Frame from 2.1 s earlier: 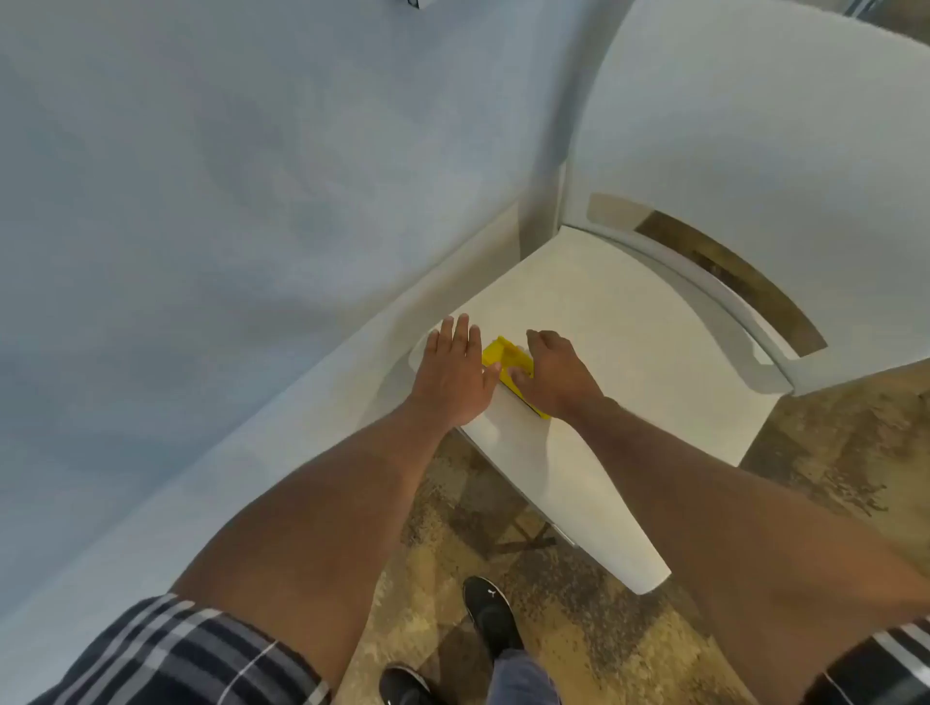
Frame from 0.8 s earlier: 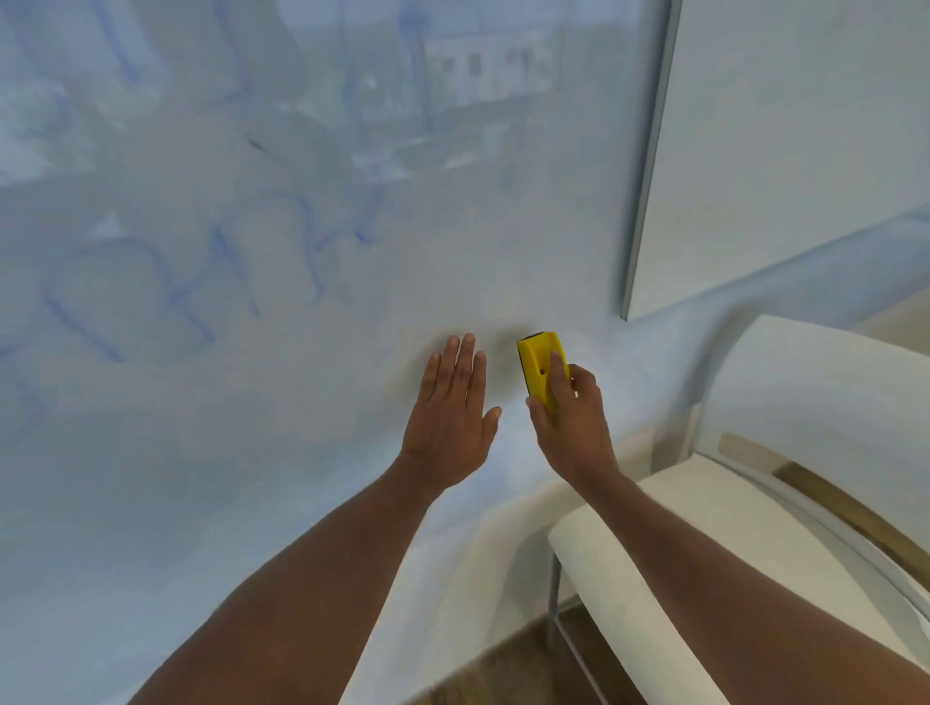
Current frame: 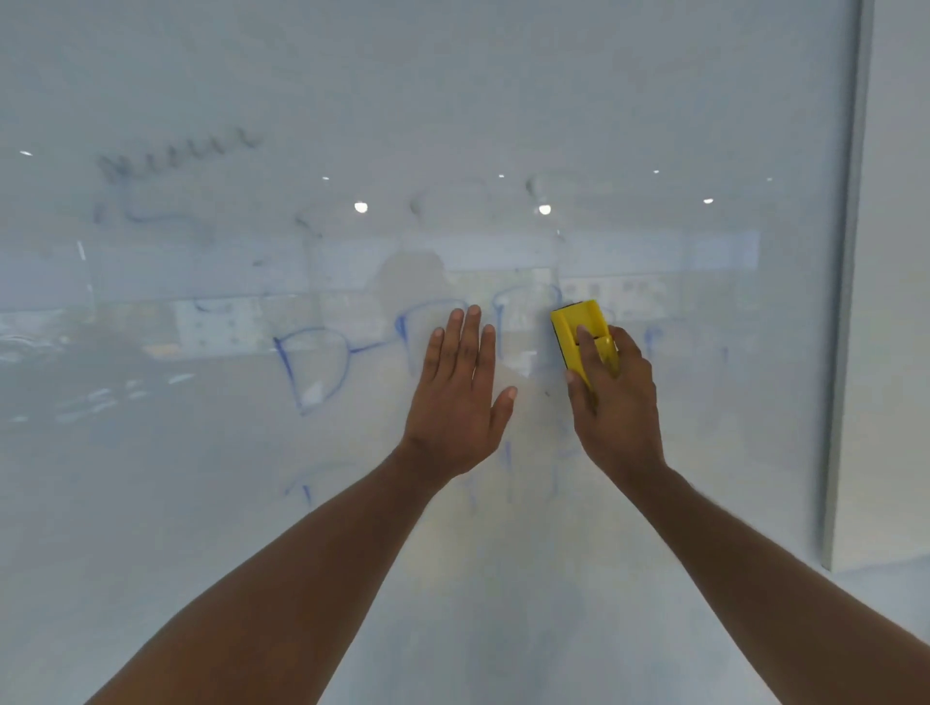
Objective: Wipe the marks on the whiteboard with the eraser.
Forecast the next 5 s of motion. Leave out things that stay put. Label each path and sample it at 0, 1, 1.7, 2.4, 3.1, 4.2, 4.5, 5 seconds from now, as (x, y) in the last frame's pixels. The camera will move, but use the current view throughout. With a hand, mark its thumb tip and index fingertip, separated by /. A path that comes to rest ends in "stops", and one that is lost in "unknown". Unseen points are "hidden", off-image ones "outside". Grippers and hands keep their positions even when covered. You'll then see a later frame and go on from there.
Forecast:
yellow whiteboard eraser: (586, 343) (263, 202) (114, 233) (198, 316) (457, 174) (292, 359) (315, 412) (496, 239)
left hand: (499, 379)/(475, 323) (127, 263)/(77, 210) (89, 289)/(39, 248) (66, 294)/(42, 252) (225, 256)/(217, 209) (198, 289)/(192, 232) (215, 291)/(202, 240) (310, 258)/(301, 209)
right hand: (571, 366)/(580, 322) (281, 262)/(243, 217) (167, 257)/(108, 233) (238, 280)/(194, 273) (462, 212)/(450, 165) (338, 362)/(298, 338) (353, 436)/(311, 415) (488, 304)/(475, 258)

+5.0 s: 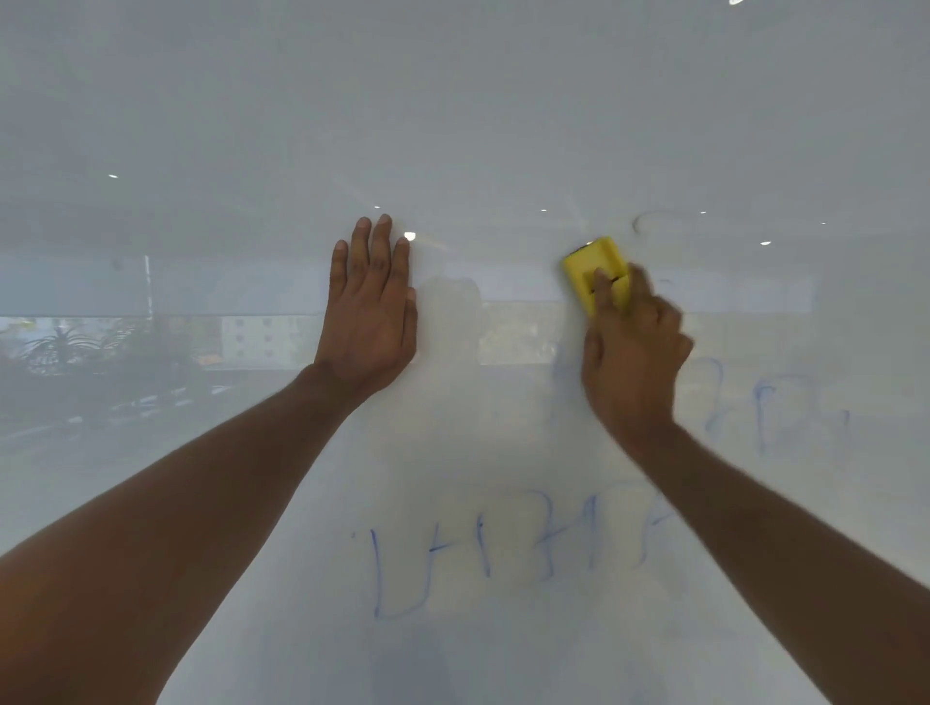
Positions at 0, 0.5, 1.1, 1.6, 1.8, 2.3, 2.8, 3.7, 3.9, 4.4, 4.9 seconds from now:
yellow whiteboard eraser: (600, 279) (712, 290) (783, 312) (758, 225) (704, 198) (654, 178) (808, 291) (696, 531) (812, 371) (703, 581) (744, 624)
left hand: (401, 290)/(396, 239) (445, 280)/(436, 230) (450, 281)/(435, 232) (454, 283)/(434, 237) (456, 284)/(434, 237) (457, 284)/(435, 237) (541, 315)/(521, 266) (608, 339)/(595, 290) stops
right hand: (585, 347)/(575, 297) (701, 330)/(718, 279) (769, 354)/(797, 306) (754, 265)/(771, 214) (667, 268)/(662, 219) (654, 225)/(654, 168) (802, 336)/(816, 295) (728, 556)/(694, 527) (808, 413)/(815, 364) (743, 566)/(716, 542) (779, 662)/(743, 619)

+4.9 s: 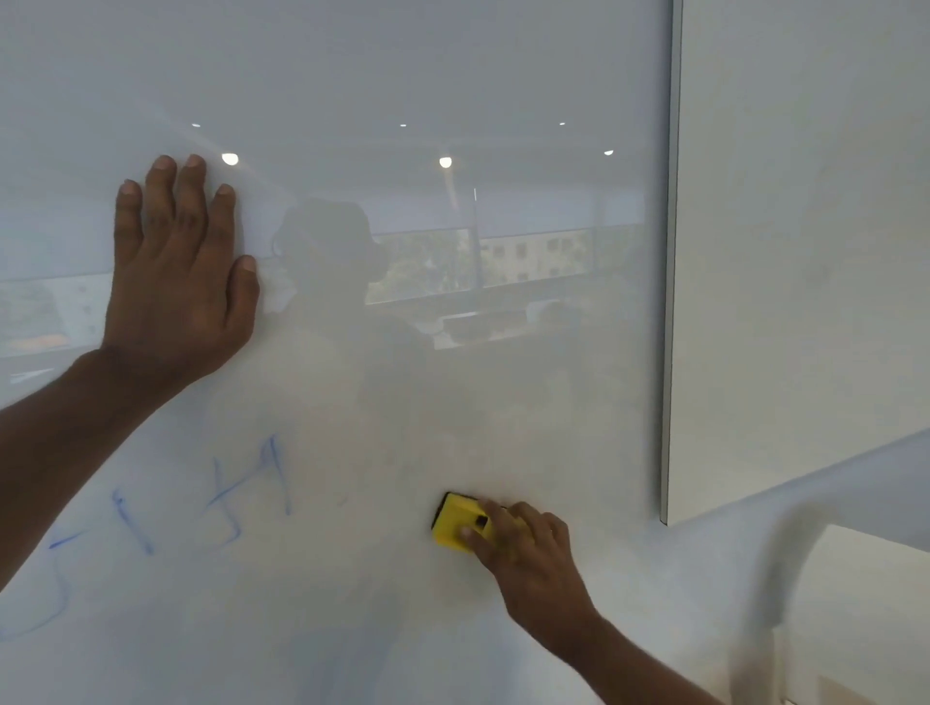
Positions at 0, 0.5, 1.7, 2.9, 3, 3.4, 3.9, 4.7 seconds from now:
yellow whiteboard eraser: (469, 525) (522, 337) (221, 394) outside outside (73, 333) (229, 632) (305, 459)
left hand: (239, 253)/(212, 186) (237, 256)/(208, 190) outside outside outside outside outside (301, 520)/(301, 456)
right hand: (501, 551)/(463, 522) (489, 405)/(491, 358) (223, 480)/(185, 439) outside outside (112, 384)/(68, 334) (283, 587)/(248, 580) (338, 485)/(351, 426)

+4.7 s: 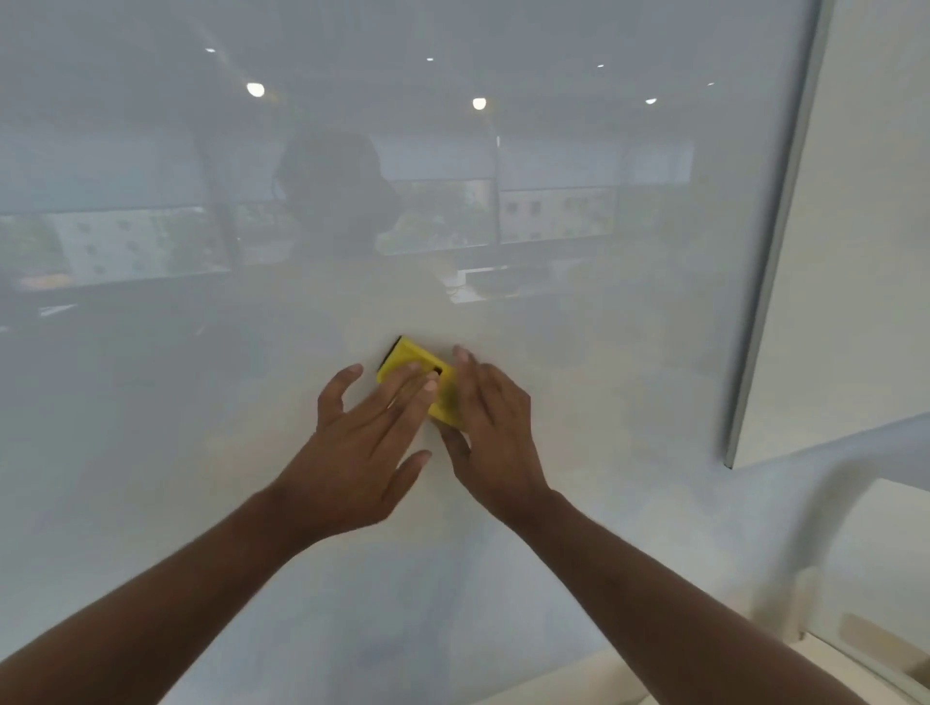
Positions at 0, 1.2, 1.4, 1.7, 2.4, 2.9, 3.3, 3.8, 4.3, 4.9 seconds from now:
yellow whiteboard eraser: (424, 382) (482, 124) (512, 397) (457, 47) (504, 302) (375, 140) outside (25, 399) outside outside
left hand: (421, 438)/(426, 378) (488, 195)/(496, 126) (510, 398)/(546, 370) (444, 98)/(447, 6) (475, 307)/(471, 236) (7, 239)/outside outside outside outside outside
right hand: (450, 409)/(468, 354) (587, 379)/(591, 332) (594, 384)/(597, 334) (599, 383)/(602, 331) (535, 312)/(539, 259) (381, 196)/(382, 168) (426, 44)/outside (78, 347)/(46, 337) outside outside

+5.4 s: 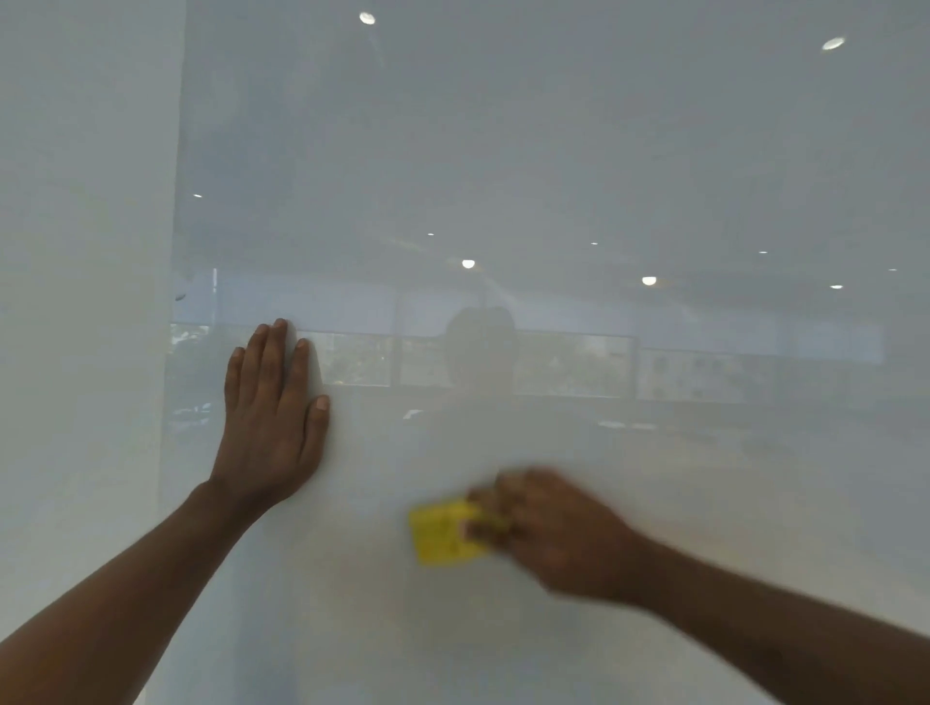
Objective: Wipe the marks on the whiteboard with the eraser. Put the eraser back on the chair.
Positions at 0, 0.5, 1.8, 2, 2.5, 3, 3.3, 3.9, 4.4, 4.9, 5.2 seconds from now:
yellow whiteboard eraser: (456, 531) (584, 474) (706, 154) (845, 68) (556, 372) (525, 519) (513, 533) outside outside outside outside
left hand: (323, 396)/(305, 340) (463, 375)/(445, 321) (488, 360)/(465, 301) (446, 355)/(424, 295) (411, 352)/(389, 298) (413, 361)/(401, 309) (426, 367)/(410, 315) (580, 421)/(568, 363) (707, 500)/(692, 440) (841, 634)/(821, 562) outside
right hand: (505, 497)/(481, 485) (622, 488)/(608, 456) (748, 191)/(754, 137) (799, 118)/(849, 56) (585, 408)/(575, 360) (560, 520)/(547, 498) (542, 555)/(528, 522) outside outside outside outside

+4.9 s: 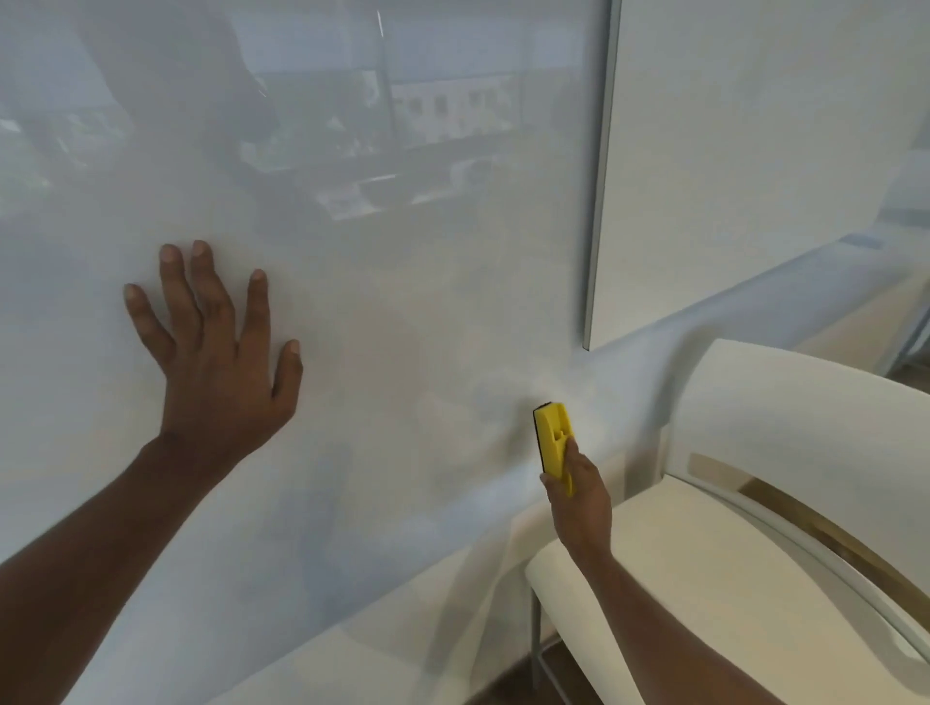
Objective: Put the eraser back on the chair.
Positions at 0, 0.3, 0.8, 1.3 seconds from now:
yellow whiteboard eraser: (557, 445) (584, 502) (643, 577) (642, 604)
left hand: (284, 336)/(252, 270) (436, 434)/(420, 379) (575, 557)/(564, 510) (596, 608)/(591, 559)
right hand: (547, 476)/(571, 440) (586, 540)/(604, 499) (643, 611)/(657, 570) (651, 639)/(653, 598)

